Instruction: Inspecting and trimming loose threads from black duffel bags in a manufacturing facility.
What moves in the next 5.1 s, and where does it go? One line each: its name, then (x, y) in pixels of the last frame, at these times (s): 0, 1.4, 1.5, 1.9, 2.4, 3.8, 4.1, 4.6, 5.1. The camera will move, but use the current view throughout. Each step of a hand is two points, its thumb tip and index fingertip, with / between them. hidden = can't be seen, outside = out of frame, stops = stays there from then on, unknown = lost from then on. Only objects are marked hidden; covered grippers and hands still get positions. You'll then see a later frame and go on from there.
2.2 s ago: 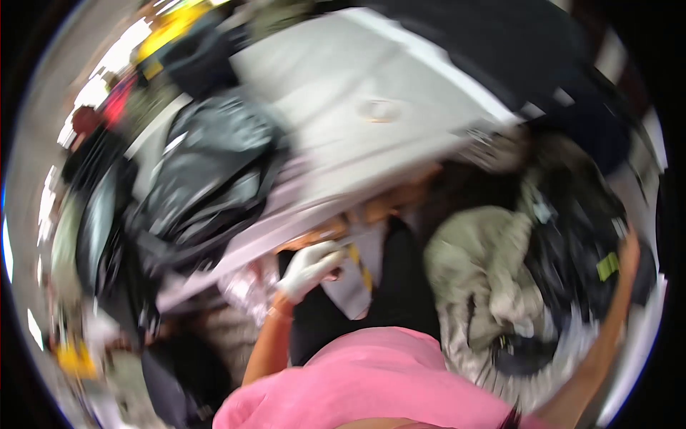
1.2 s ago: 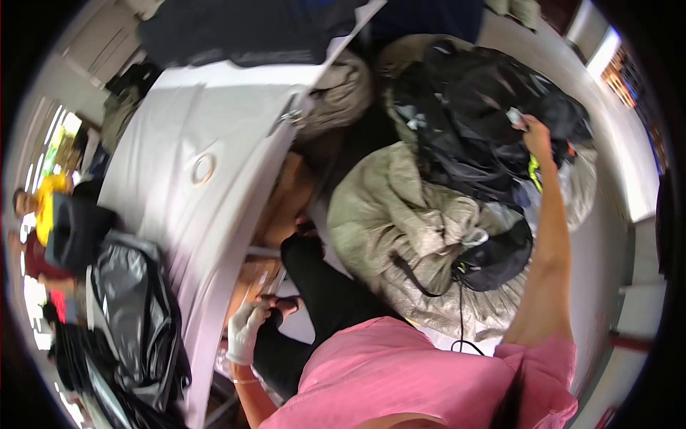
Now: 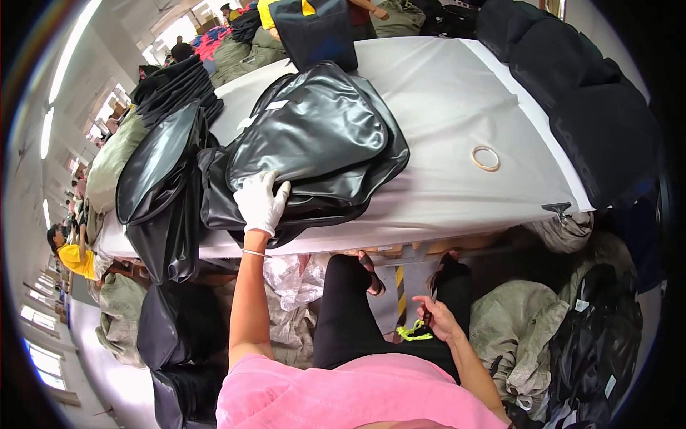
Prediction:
black duffel bag with white label and orange zipper pull: (311, 145) (398, 201) (402, 200) (407, 200) (420, 217) (428, 216) stops
thread snips with neon yellow ribbon: (424, 315) (425, 308) (426, 309) (429, 310) hidden (521, 248) (516, 254) (504, 274) (497, 278)
left hand: (284, 187)/(274, 176) (392, 270)/(384, 270) (398, 272)/(391, 271) (405, 272)/(400, 271) (420, 280)/(416, 279) (408, 299)/(406, 295) (336, 245)/(332, 235) (347, 243)/(335, 228) (337, 253)/(327, 242)
right hand: (423, 297)/(410, 302) (439, 292)/(432, 295) (437, 293)/(431, 294) (435, 292)/(430, 293) (472, 292)/(467, 284) (508, 241)/(523, 223) (498, 254)/(508, 234) (486, 273)/(499, 253) (478, 276)/(491, 260)

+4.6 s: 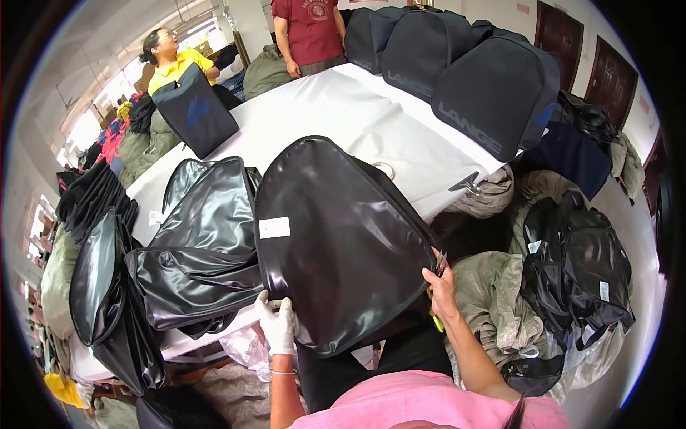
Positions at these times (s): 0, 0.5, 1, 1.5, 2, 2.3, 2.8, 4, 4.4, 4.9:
black duffel bag with white label and orange zipper pull: (343, 245) (347, 247) (349, 258) (356, 256) (347, 248) (344, 248) (347, 247) (373, 254) (380, 258) (379, 263)
thread snips with neon yellow ribbon: (441, 264) (438, 270) (435, 272) (451, 278) (402, 262) (400, 261) (411, 273) (448, 281) (456, 292) (457, 286)
left hand: (285, 301)/(269, 291) (281, 313)/(268, 306) (299, 321)/(294, 302) (306, 332)/(301, 300) (345, 347)/(364, 312) (357, 349)/(380, 316) (361, 351)/(383, 318) (342, 294)/(345, 284) (327, 283)/(327, 269) (335, 286)/(330, 275)
right hand: (423, 272)/(428, 249) (418, 277)/(424, 257) (419, 278)/(424, 261) (433, 278)/(439, 265) (373, 283)/(383, 234) (374, 273)/(388, 218) (391, 273)/(399, 225) (425, 285)/(429, 263) (440, 293)/(443, 277) (439, 291)/(443, 270)

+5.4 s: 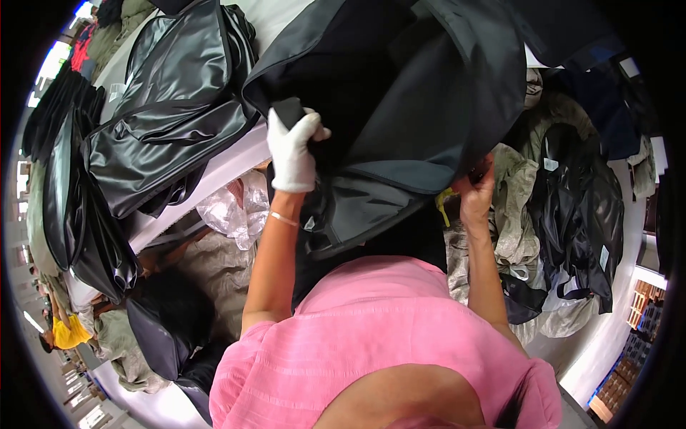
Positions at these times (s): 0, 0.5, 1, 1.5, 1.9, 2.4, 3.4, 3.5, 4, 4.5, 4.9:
black duffel bag with white label and orange zipper pull: (388, 113) (378, 119) (367, 118) (358, 109) (366, 106) (364, 113) (356, 113) (349, 114) (344, 125) stops
thread snips with neon yellow ribbon: (477, 172) (475, 179) (492, 178) (436, 161) (442, 201) (344, 272) (406, 216) (431, 149) (327, 75) (335, 76) (361, 102)
left hand: (315, 116)/(300, 108) (201, 168)/(191, 140) (172, 191)/(218, 173) (374, 257)/(353, 249) (283, 161)/(318, 169) (263, 151)/(280, 89) (304, 114)/(278, 64) (299, 113)/(274, 63) (304, 113)/(279, 61) (311, 116)/(285, 62) (301, 121)/(300, 110)
right hand: (455, 169)/(466, 149) (452, 173)/(465, 154) (473, 172)/(476, 155) (411, 171)/(386, 129) (385, 228)/(381, 178) (357, 270)/(315, 273) (413, 197)/(355, 185) (411, 140)/(359, 106) (363, 76)/(341, 62) (369, 75)/(356, 66) (382, 125)/(345, 73)

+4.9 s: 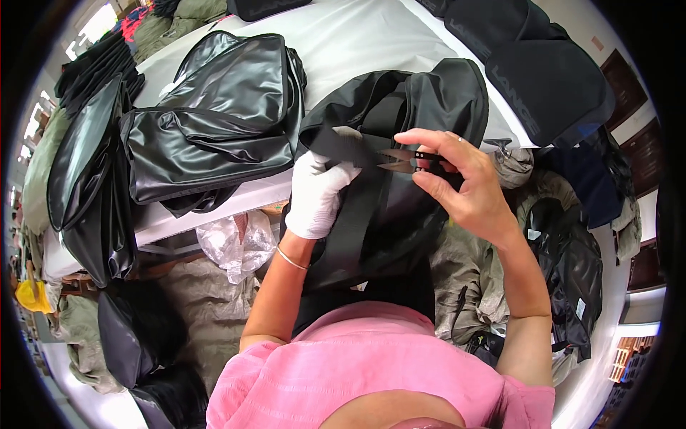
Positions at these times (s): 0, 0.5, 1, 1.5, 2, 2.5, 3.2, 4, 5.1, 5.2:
black duffel bag with white label and orange zipper pull: (386, 177) (391, 165) (402, 151) (392, 154) (385, 171) (384, 173) (378, 192) (403, 211) (408, 203) (393, 198)
thread snips with neon yellow ribbon: (409, 161) (401, 197) (384, 200) (387, 206) (388, 139) (388, 151) (454, 176) hidden (571, 164) (530, 133)
left hand: (353, 167)/(355, 158) (346, 164)/(353, 163) (342, 213)/(346, 160) (334, 177)/(325, 175) (334, 174)/(320, 176) (346, 190)/(327, 194) (386, 196)/(409, 177) (322, 267)/(321, 254) (317, 237)/(321, 230) (305, 239)/(311, 233)
right hand: (418, 180)/(405, 139) (404, 211)/(382, 178) (393, 204)/(365, 176) (387, 213)/(365, 186) (394, 152)/(392, 128) (393, 157)/(392, 146) (426, 177)/(412, 133) (603, 197)/(609, 176) (546, 162)/(547, 136) (506, 138)/(514, 107)

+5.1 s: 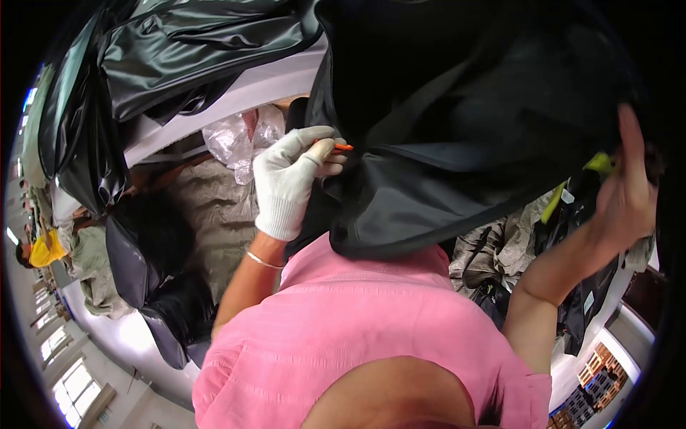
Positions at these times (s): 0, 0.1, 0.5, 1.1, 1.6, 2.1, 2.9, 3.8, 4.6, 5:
black duffel bag with white label and orange zipper pull: (456, 118) (435, 106) (386, 58) (399, 71) (398, 66) (402, 65) (400, 64) (424, 62) (420, 82) (418, 76)
thread snips with neon yellow ribbon: (650, 166) (627, 102) (323, 178) (381, 145) (340, 127) (347, 131) (351, 128) (351, 139) (400, 132) (451, 207)
left hand: (327, 142)/(333, 132) (312, 143)/(321, 135) (297, 137)/(309, 135) (314, 134)/(323, 136) (320, 134)/(317, 123) (326, 133)/(326, 125) (327, 135)/(333, 122) (324, 138)/(332, 128) (311, 138)/(314, 126) (324, 121)/(327, 107)
right hand: (625, 143)/(634, 116) (597, 89)/(615, 62) (339, 145)/(307, 144) (391, 148)/(367, 134) (339, 136)/(335, 118) (349, 135)/(348, 124) (351, 132)/(351, 122) (344, 146)/(352, 137) (387, 132)/(382, 122) (448, 185)/(442, 169)

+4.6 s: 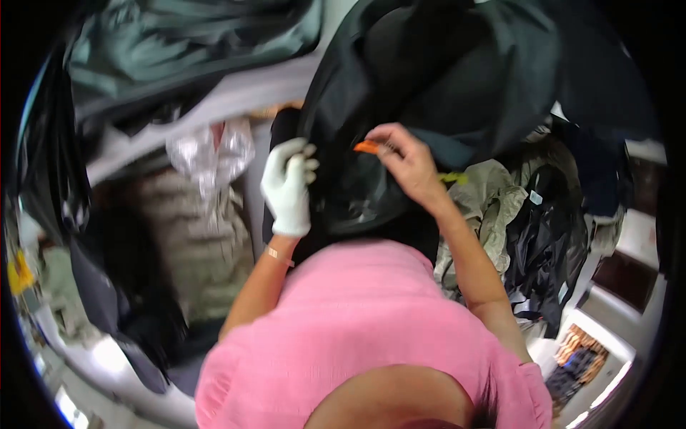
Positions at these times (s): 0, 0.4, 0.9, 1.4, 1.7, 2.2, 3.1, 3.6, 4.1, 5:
black duffel bag with white label and orange zipper pull: (418, 102) (408, 93) (457, 108) (571, 191) (568, 248) (588, 275) (563, 246) stops
glossy black duffel bag, inside out: (188, 48) (188, 48) (188, 48) (188, 48) (188, 48) (188, 48) (196, 9) (267, 56) (318, 88) (320, 86)
thread snips with neon yellow ribbon: (388, 148) (460, 229) (495, 167) (576, 205) (614, 212) (608, 353) (524, 216) (497, 144) (433, 129) (367, 164)
left hand: (295, 155)/(297, 142) (308, 137)/(308, 121) (365, 155)/(371, 121) (445, 225)/(461, 169) (493, 225)/(517, 175) (490, 222)/(494, 209) (250, 21)/outside (375, 100)/(349, 78) (366, 168)/(362, 161) (187, 87)/(193, 62)
right hand: (375, 149)/(369, 138) (453, 207)/(457, 197) (486, 158)/(496, 102) (551, 205)/(605, 176) (604, 212)/(635, 197) (608, 341)/(611, 343) (524, 214)/(527, 206) (484, 135)/(479, 128) (426, 124)/(414, 125) (353, 163)/(350, 154)

